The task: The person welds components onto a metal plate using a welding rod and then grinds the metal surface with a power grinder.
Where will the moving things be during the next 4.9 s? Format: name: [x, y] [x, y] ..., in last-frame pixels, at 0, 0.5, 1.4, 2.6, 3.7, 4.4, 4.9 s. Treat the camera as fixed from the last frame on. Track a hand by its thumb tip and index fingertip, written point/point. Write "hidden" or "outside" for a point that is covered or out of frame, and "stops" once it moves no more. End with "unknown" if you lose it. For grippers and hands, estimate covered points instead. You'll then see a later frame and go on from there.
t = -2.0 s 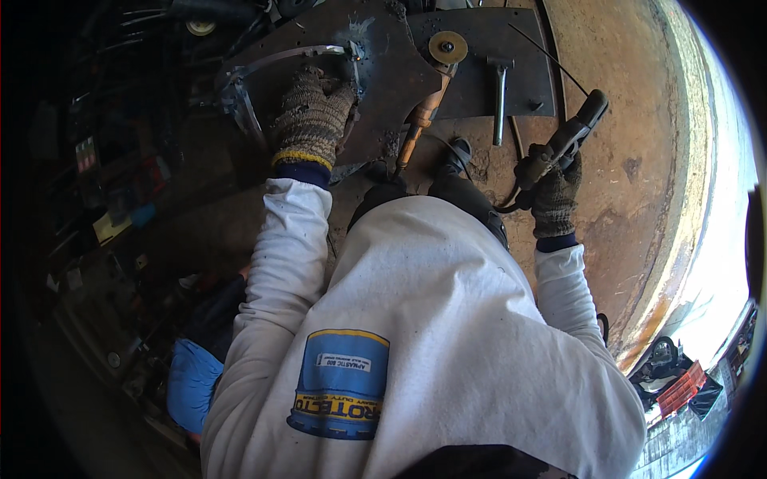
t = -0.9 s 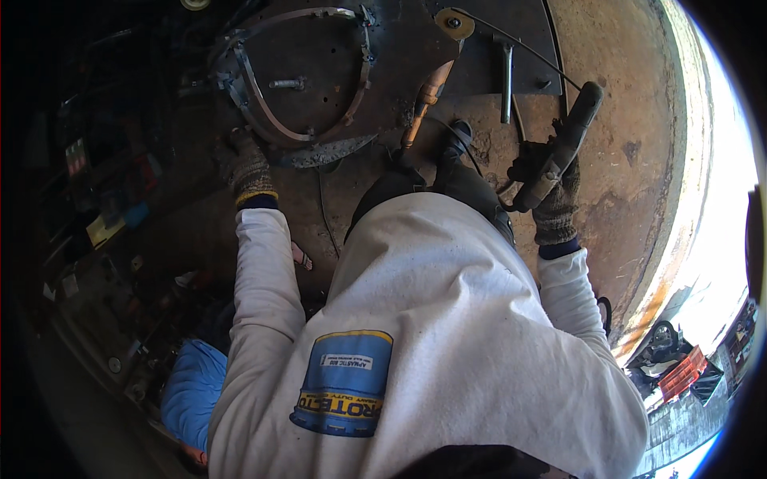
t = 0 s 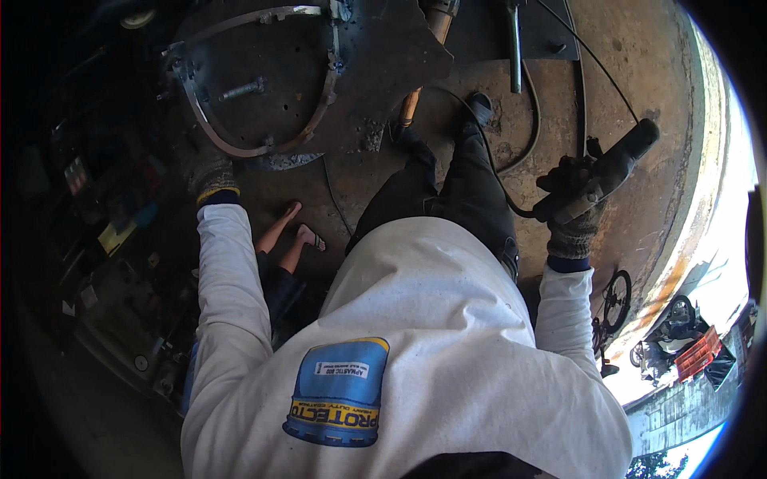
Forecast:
welding electrode holder with rod: [603, 171] [609, 152] [598, 188] [509, 152] [347, 148] [379, 169] [366, 169]
metal plate with curved bar frame: [282, 69] [284, 61] [266, 59] [256, 66] [301, 40] [289, 57] [278, 67]
left hand: [203, 125]/[190, 127] [208, 134]/[203, 151] [259, 131]/[231, 130] [239, 148]/[225, 149] [260, 144]/[252, 132] [272, 158]/[258, 143] [279, 158]/[251, 146]
right hand: [580, 171]/[583, 154] [587, 153]/[592, 131] [560, 194]/[586, 140] [461, 173]/[552, 62] [346, 164]/[345, 140] [370, 188]/[370, 163] [373, 184]/[359, 170]

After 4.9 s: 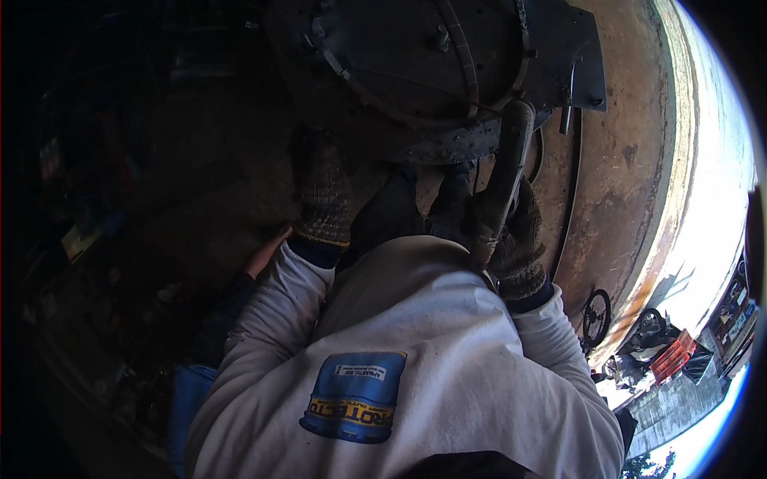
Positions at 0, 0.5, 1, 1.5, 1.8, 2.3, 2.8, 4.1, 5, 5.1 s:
left hand: [348, 156]/[325, 132] [326, 156]/[317, 135] [332, 159]/[329, 134] [342, 153]/[335, 128] [338, 153]/[326, 130] [345, 154]/[332, 128] [305, 164]/[297, 143] [341, 158]/[324, 132] [324, 162]/[315, 139] [324, 164]/[316, 143]
right hand: [515, 191]/[492, 178] [484, 212]/[486, 182] [486, 205]/[496, 176] [511, 197]/[504, 172] [502, 197]/[499, 171] [483, 206]/[493, 176] [486, 205]/[491, 183] [487, 210]/[483, 177] [498, 201]/[490, 171] [483, 206]/[487, 173]

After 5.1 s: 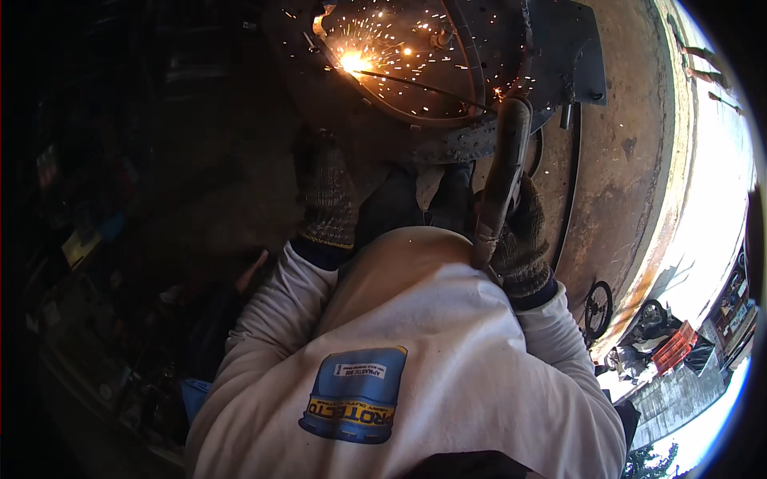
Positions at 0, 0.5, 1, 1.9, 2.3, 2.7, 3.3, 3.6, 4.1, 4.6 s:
welding electrode holder with rod: [505, 176] [543, 201] [624, 236] hidden hidden hidden hidden hidden hidden hidden
metal plate with curved bar frame: [431, 47] [436, 43] [441, 36] [415, 33] [399, 40] [417, 37] [419, 35] [424, 33] [430, 29] [434, 36]
left hand: [331, 159]/[323, 139] [414, 171]/[392, 114] [348, 135]/[338, 117] [329, 124]/[319, 110] [308, 134]/[297, 124] [317, 129]/[300, 117] [312, 133]/[292, 121] [302, 136]/[288, 129] [315, 130]/[294, 119] [317, 127]/[295, 109]
right hand: [492, 199]/[495, 167] [505, 210]/[514, 171] [562, 234]/[585, 199] unknown

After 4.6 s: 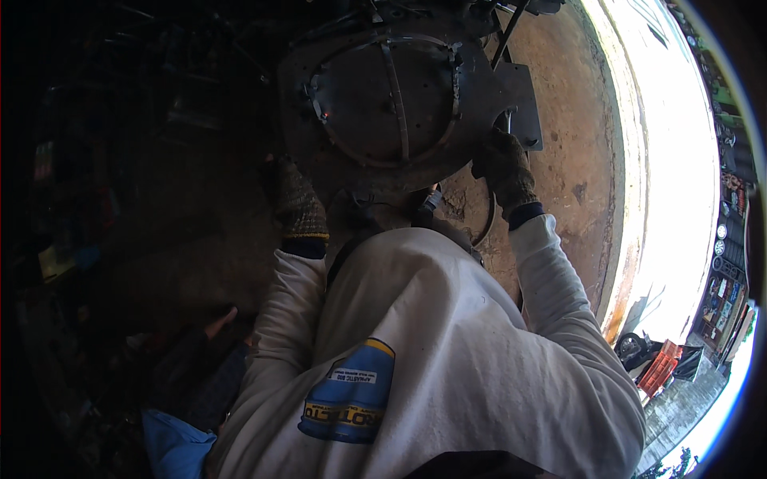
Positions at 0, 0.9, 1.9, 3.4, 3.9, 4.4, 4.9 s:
metal plate with curved bar frame: [393, 103] [368, 111] [370, 110] [389, 101] [389, 101] [409, 100] [405, 100]
left hand: [299, 175]/[284, 157] [260, 187]/[255, 171] [270, 174]/[260, 173] [365, 115]/[359, 98] [368, 110]/[356, 99] [379, 154]/[362, 133] [386, 138]/[371, 130]
right hand: [484, 145]/[483, 136] [478, 152]/[472, 146] [472, 154]/[462, 154] [492, 162]/[484, 156] [501, 162]/[492, 159] [476, 165]/[469, 167] [456, 169]/[452, 176]

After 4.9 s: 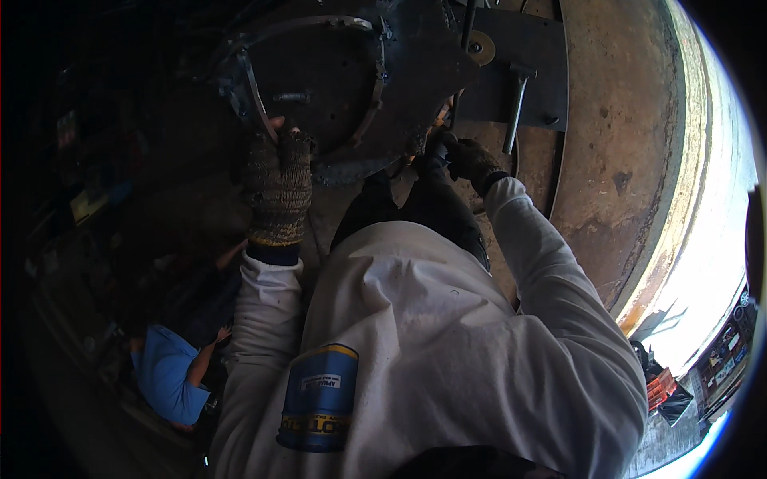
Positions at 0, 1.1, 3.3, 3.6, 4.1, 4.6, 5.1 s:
metal plate with curved bar frame: [326, 84] [327, 93] [295, 99] stops
orange angle grinder: [446, 110] [443, 127] [469, 191] [456, 171] [279, 129] [252, 242] [316, 325]
left hand: [296, 136]/[285, 125] [301, 149]/[272, 124] [512, 255]/[525, 215] [521, 280]/[506, 172] [250, 153]/[231, 93] [244, 184]/[232, 160] [345, 237]/[326, 206]
right hand: [444, 138]/[445, 143] [420, 161]/[431, 156] [499, 286]/[513, 232] [490, 256]/[531, 206] [410, 201]/[408, 174] [350, 235]/[333, 222] [332, 247]/[321, 215]

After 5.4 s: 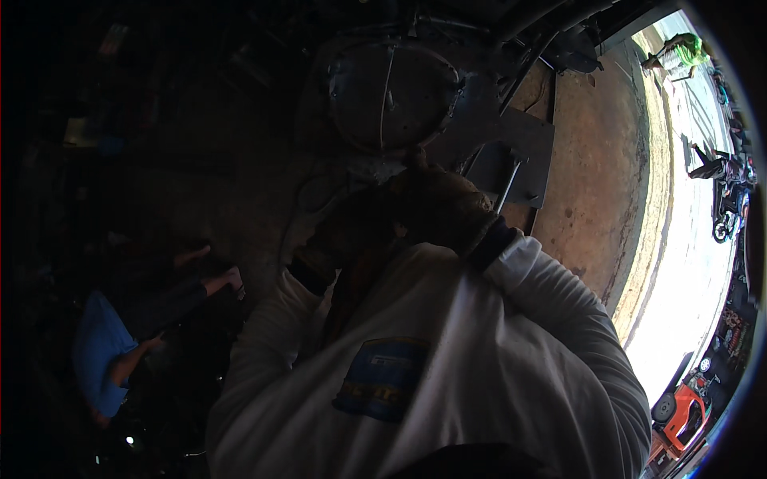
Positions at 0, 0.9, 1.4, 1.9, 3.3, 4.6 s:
orange angle grinder: [362, 263] [361, 252] stops
left hand: [392, 227]/[400, 198] [384, 219]/[386, 197] [383, 224]/[390, 197] [386, 222]/[393, 190] [388, 213]/[394, 181] [389, 213]/[394, 193]
right hand: [399, 211]/[398, 196] [388, 191]/[384, 183] [389, 202]/[389, 172] [390, 201]/[385, 187] [371, 195]/[373, 156] [394, 205]/[387, 164]

